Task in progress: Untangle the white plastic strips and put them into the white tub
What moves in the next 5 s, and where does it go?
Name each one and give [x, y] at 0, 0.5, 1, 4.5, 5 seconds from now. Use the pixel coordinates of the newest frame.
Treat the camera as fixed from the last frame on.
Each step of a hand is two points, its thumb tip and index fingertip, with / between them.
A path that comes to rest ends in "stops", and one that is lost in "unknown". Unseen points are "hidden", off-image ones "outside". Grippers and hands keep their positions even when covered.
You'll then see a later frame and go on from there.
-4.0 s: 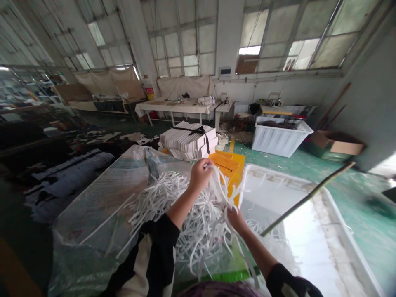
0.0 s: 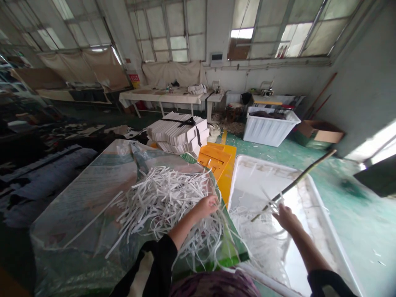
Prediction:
bunch of white plastic strips: hidden [206, 221] [201, 187] hidden hidden
bunch of white plastic strips: hidden hidden hidden [196, 216] [191, 186]
left hand: [218, 209]/[218, 197] [200, 240]/[202, 224] [188, 181]/[190, 176] [182, 210]/[184, 209] [166, 163]/[169, 160]
right hand: [271, 210]/[270, 205] [206, 228]/[212, 215] unknown

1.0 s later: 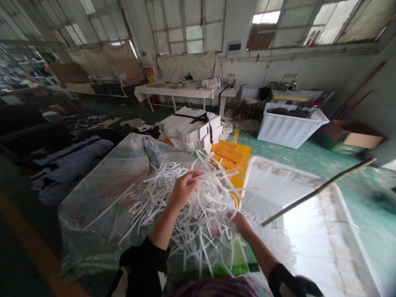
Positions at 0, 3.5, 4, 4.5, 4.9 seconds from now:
bunch of white plastic strips: hidden [205, 218] [203, 188] [221, 197] [223, 199]
left hand: [200, 183]/[203, 178] [192, 210]/[194, 209] [179, 164]/[182, 161] [201, 186]/[208, 183] [204, 184]/[210, 181]

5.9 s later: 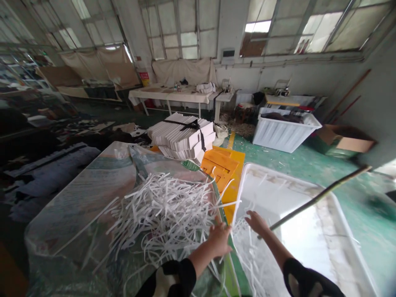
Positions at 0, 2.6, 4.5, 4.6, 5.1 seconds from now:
bunch of white plastic strips: hidden hidden [201, 211] [193, 201] [203, 216]
left hand: [230, 250]/[231, 225] [239, 234]/[239, 217] [174, 207]/[183, 196] [161, 195]/[169, 185] [179, 218]/[187, 212]
right hand: [246, 218]/[245, 214] [253, 261]/[245, 234] unknown

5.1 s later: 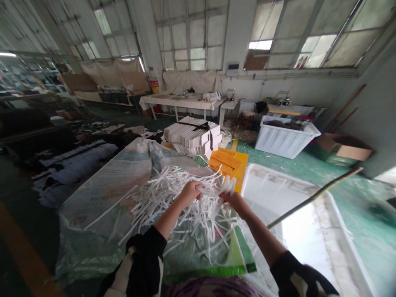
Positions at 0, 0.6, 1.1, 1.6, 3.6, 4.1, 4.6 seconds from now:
bunch of white plastic strips: [217, 193] [218, 204] [218, 211] [216, 214] [252, 217] hidden hidden
bunch of white plastic strips: hidden hidden hidden hidden hidden [220, 214] [219, 228]
left hand: [200, 191]/[205, 188] [208, 210]/[212, 204] [214, 205]/[212, 211] [212, 208]/[212, 214] [215, 202]/[216, 204] [208, 214]/[213, 214] [211, 246]/[211, 227]
right hand: [221, 196]/[221, 199] [219, 200]/[219, 209] [215, 206]/[216, 210] [219, 207]/[221, 212] [250, 229]/[246, 224] [227, 199]/[226, 205] [233, 228]/[230, 212]

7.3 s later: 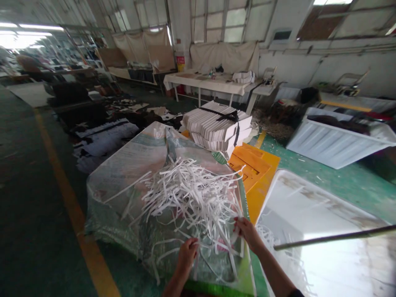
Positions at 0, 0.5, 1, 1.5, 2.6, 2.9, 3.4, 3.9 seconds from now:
bunch of white plastic strips: [217, 239] [220, 244] [232, 255] [231, 253] [247, 285] [238, 270] [244, 281] [273, 260]
left hand: [198, 244]/[199, 241] [218, 251]/[223, 241] [232, 250]/[231, 251] [228, 246]/[225, 246] [235, 243]/[231, 252] [234, 241]/[230, 246] [243, 267]/[237, 268] [198, 226]/[197, 228]
right hand: [236, 221]/[234, 221] [220, 234]/[219, 238] [227, 264]/[224, 275] [247, 245]/[242, 247] outside [236, 270]/[238, 268] [245, 262]/[240, 267] [281, 256]/[276, 260]

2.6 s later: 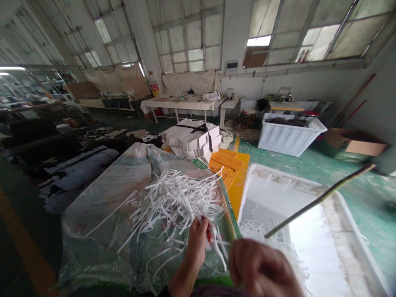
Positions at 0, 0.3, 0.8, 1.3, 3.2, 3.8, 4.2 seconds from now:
bunch of white plastic strips: [215, 236] [215, 238] [221, 246] [244, 229] [252, 221] hidden hidden
left hand: [209, 217]/[208, 226] [209, 216]/[208, 223] [219, 235]/[217, 242] [181, 214]/[182, 219] [256, 215]/[254, 220] unknown
right hand: [232, 242]/[231, 254] [213, 238]/[217, 240] [219, 230]/[218, 237] [248, 222]/[247, 229] unknown

